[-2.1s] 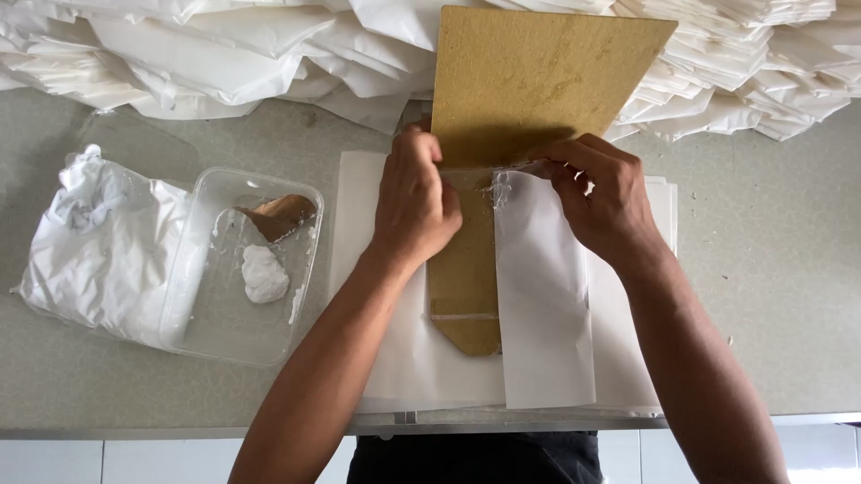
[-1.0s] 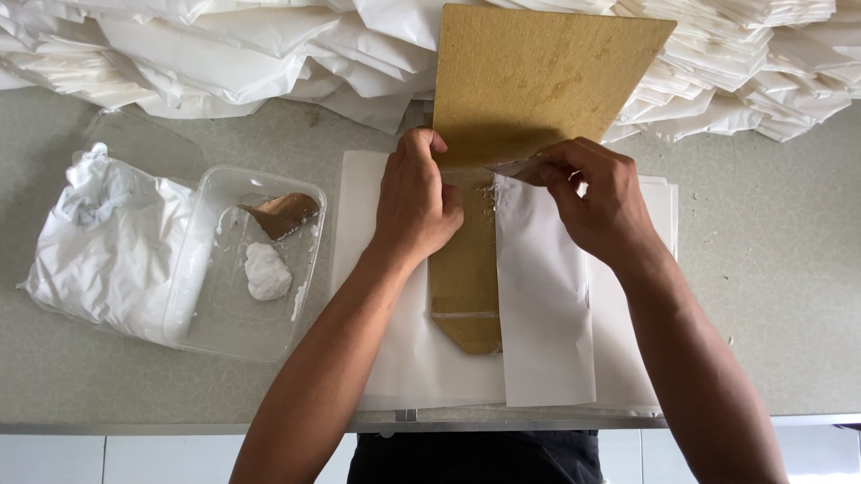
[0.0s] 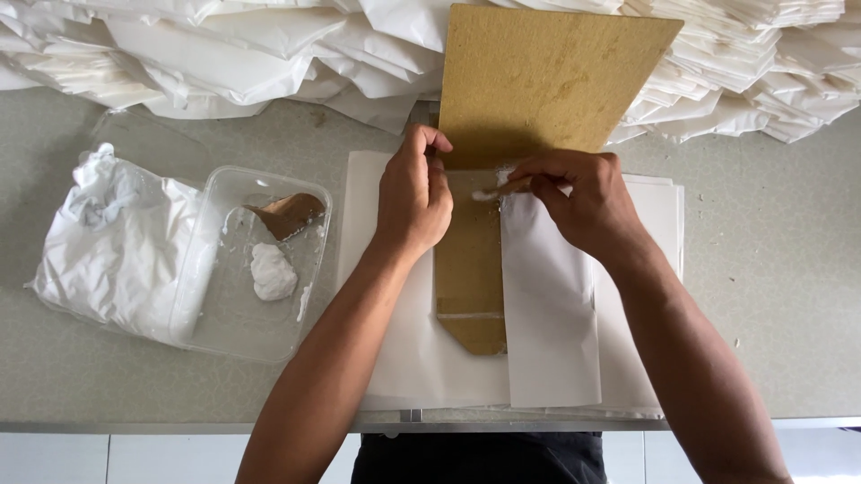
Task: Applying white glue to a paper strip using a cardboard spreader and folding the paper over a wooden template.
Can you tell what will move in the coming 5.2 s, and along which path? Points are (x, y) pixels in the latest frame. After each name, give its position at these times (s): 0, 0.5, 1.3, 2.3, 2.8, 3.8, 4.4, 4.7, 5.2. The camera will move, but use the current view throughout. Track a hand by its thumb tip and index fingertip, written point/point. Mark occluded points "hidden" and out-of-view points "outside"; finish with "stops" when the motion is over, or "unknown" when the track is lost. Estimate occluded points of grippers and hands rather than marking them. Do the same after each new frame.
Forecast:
brown cardboard glue spreader: (506, 188) (505, 185) (509, 184) (488, 177) (501, 190) (536, 222) (528, 232) (533, 213) (531, 211)
right hand: (535, 176)/(512, 170) (538, 177)/(515, 167) (543, 172)/(522, 170) (528, 152)/(501, 156) (530, 157)/(510, 164) (574, 199)/(530, 205) (526, 243)/(536, 239) (549, 224)/(556, 220) (540, 218)/(506, 202)

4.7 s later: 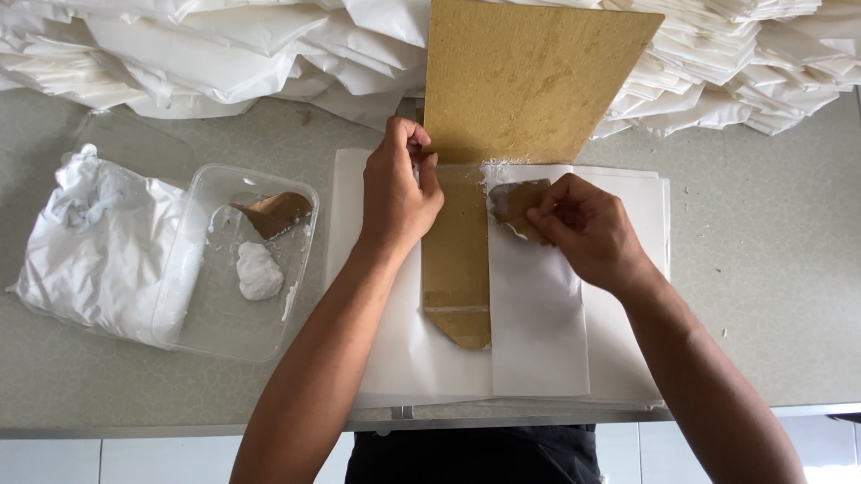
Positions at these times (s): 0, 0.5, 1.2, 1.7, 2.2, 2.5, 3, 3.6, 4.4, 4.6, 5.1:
brown cardboard glue spreader: (519, 208) (515, 206) (531, 219) (505, 169) (503, 237) (487, 183) (505, 206) (500, 240) (499, 170) (495, 185) (500, 228)
right hand: (535, 219)/(542, 215) (525, 212)/(491, 198) (544, 231)/(550, 156) (517, 162)/(500, 164) (523, 224)/(494, 235) (513, 168)/(483, 182) (535, 195)/(506, 204) (528, 238)/(503, 236) (535, 154)/(505, 157) (523, 171)/(495, 172) (528, 212)/(500, 217)

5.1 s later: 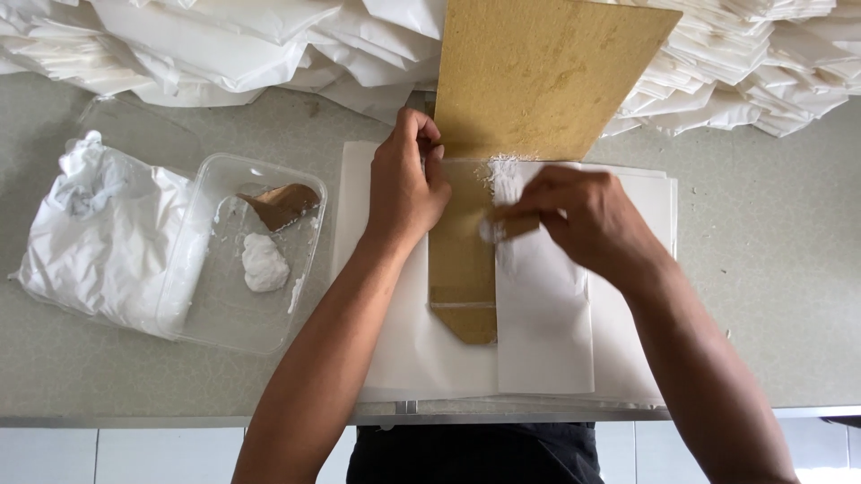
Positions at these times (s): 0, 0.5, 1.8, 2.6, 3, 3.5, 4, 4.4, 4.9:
brown cardboard glue spreader: (510, 225) (510, 295) (535, 305) (530, 244) (533, 283) (544, 216) (531, 234) (516, 245) (525, 234)
right hand: (539, 209)/(511, 213) (521, 294)/(507, 285) (547, 294)/(535, 301) (537, 250)/(550, 263) (536, 284)/(568, 298) (567, 222)/(559, 223) (560, 217)/(539, 224) (545, 231)/(528, 242) (553, 231)/(537, 234)

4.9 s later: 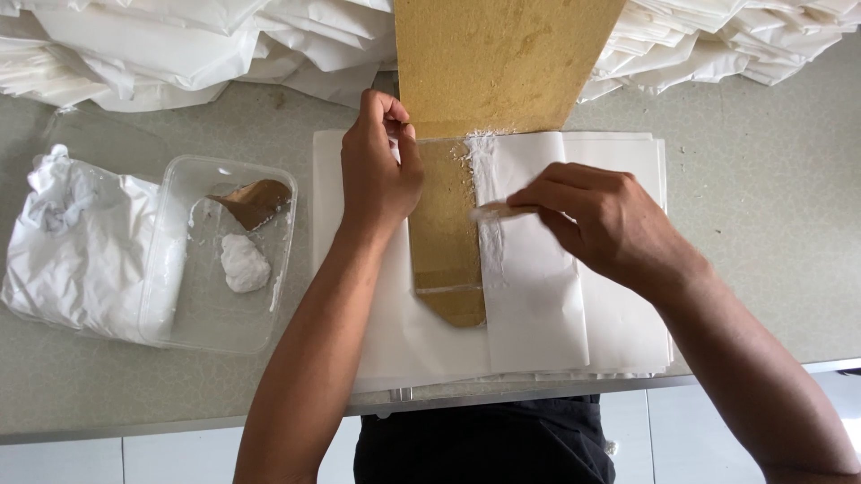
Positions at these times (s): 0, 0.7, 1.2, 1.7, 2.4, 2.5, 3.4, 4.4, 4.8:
brown cardboard glue spreader: (502, 211) (492, 296) (490, 304) (522, 315) (526, 287) (528, 296) (482, 262) (491, 297) (499, 368)
left hand: (402, 132)/(401, 120) (409, 128)/(404, 122) (414, 132)/(403, 123) (418, 134)/(404, 120) (418, 135)/(404, 123) (419, 135)/(404, 122) (420, 134)/(403, 123) stops
right hand: (530, 205)/(513, 209) (517, 282)/(493, 294) (502, 314)/(486, 304) (514, 327)/(517, 314) (501, 295)/(548, 268) (504, 304)/(551, 276) (513, 265)/(485, 254) (528, 297)/(498, 281) (534, 364)/(500, 363)

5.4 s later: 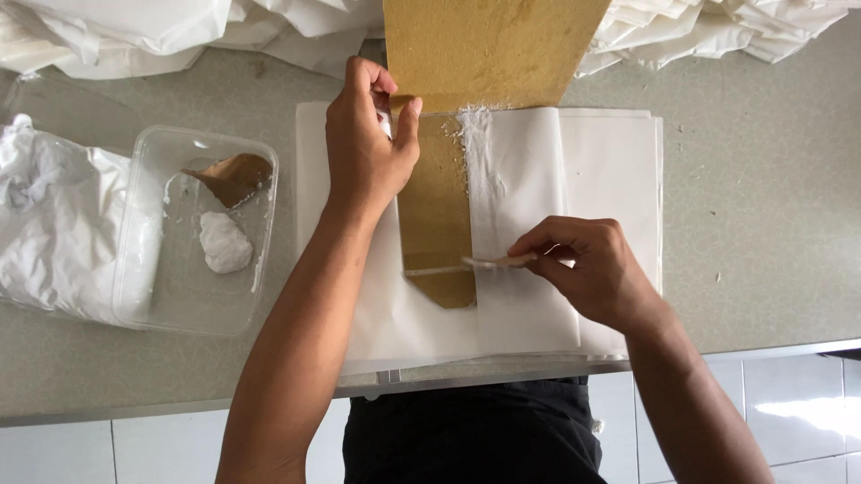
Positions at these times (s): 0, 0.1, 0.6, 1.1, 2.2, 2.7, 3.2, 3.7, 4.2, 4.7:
brown cardboard glue spreader: (500, 261) (503, 268) (508, 289) (523, 294) (508, 159) (473, 113) (451, 118) (443, 119) stops
left hand: (413, 101)/(390, 94) (413, 100)/(391, 93) (414, 101)/(390, 93) (416, 108)/(389, 93) (411, 107)/(388, 92) (401, 107)/(387, 91) (377, 98)/(387, 89) (365, 98)/(389, 89) stops
right hand: (528, 258)/(514, 255) (525, 264)/(512, 265) (531, 281)/(515, 279) (525, 296)/(514, 292) (509, 164)/(496, 156) (498, 103)/(485, 99) (476, 111)/(460, 102) (468, 116)/(453, 104) (456, 114)/(442, 103) (465, 112)/(450, 99)

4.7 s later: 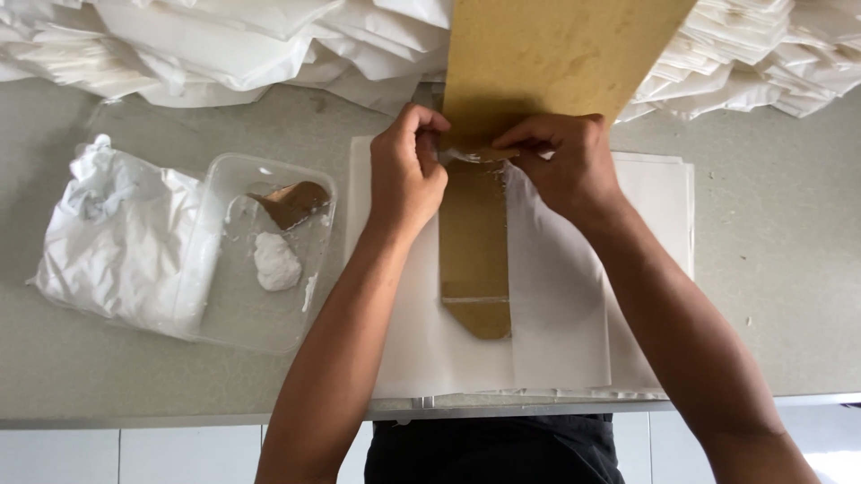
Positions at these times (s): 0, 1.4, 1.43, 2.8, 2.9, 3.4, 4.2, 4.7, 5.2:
brown cardboard glue spreader: (484, 155) (483, 159) (483, 159) (547, 312) (544, 336) (533, 370) (554, 326) (544, 342) (550, 334)
left hand: (417, 134)/(444, 127) (415, 130)/(446, 129) (415, 130)/(446, 129) (430, 136)/(444, 131) (437, 134)/(446, 132) (451, 142)/(443, 132) (454, 143)/(445, 131) (453, 141)/(444, 131) (443, 135)/(447, 134)
right hand: (511, 150)/(499, 139) (503, 158)/(493, 146) (503, 157)/(493, 146) (552, 293)/(545, 286) (558, 313)/(545, 311) (540, 370)/(534, 367) (572, 333)/(552, 315) (559, 333)/(560, 340) (582, 313)/(543, 319)

